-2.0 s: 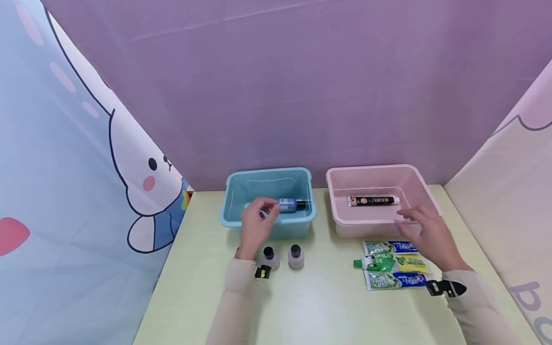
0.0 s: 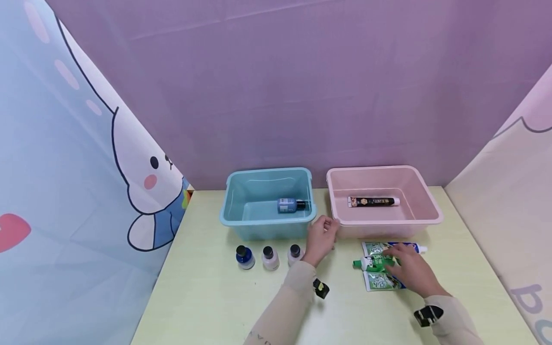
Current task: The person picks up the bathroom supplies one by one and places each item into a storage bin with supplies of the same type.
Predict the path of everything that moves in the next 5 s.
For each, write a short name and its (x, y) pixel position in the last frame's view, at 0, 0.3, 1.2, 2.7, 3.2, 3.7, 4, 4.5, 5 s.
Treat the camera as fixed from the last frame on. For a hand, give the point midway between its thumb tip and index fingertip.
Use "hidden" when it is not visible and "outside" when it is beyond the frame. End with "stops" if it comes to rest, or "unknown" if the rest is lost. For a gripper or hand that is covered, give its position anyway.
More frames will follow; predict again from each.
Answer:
green and yellow toothpaste tube: (390, 265) (390, 264) (389, 265) (390, 263) (391, 259) (394, 252) (397, 249) (400, 241) (398, 228)
right hand: (382, 262) (382, 262) (379, 261) (382, 263) (383, 260) (387, 252) (390, 249) (392, 242) (390, 230)

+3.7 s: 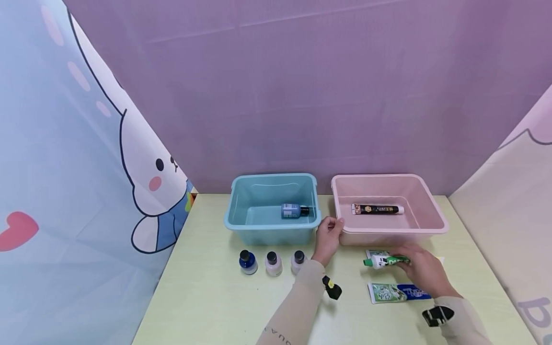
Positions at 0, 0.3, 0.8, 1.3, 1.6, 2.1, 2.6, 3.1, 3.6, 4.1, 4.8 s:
green and yellow toothpaste tube: (400, 260) (403, 257) (407, 249) (405, 236) (404, 228) (403, 219) (400, 207) (395, 198) (391, 197) (390, 195) (386, 197)
right hand: (392, 260) (396, 257) (398, 249) (397, 238) (395, 230) (393, 220) (390, 208) (387, 202) (382, 200) stops

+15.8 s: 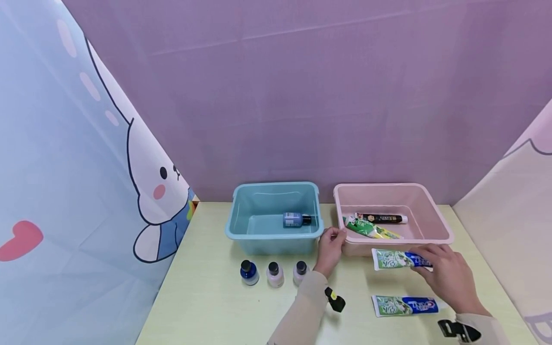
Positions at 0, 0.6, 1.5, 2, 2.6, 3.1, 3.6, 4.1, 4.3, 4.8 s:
blue Crest toothpaste tube: (407, 259) (408, 252) (409, 238) (406, 231) (404, 221) (399, 216) (395, 210) (389, 207) (388, 207) (385, 208)
right hand: (411, 260) (412, 255) (412, 239) (409, 231) (408, 223) (404, 216) (400, 212) (393, 210) stops

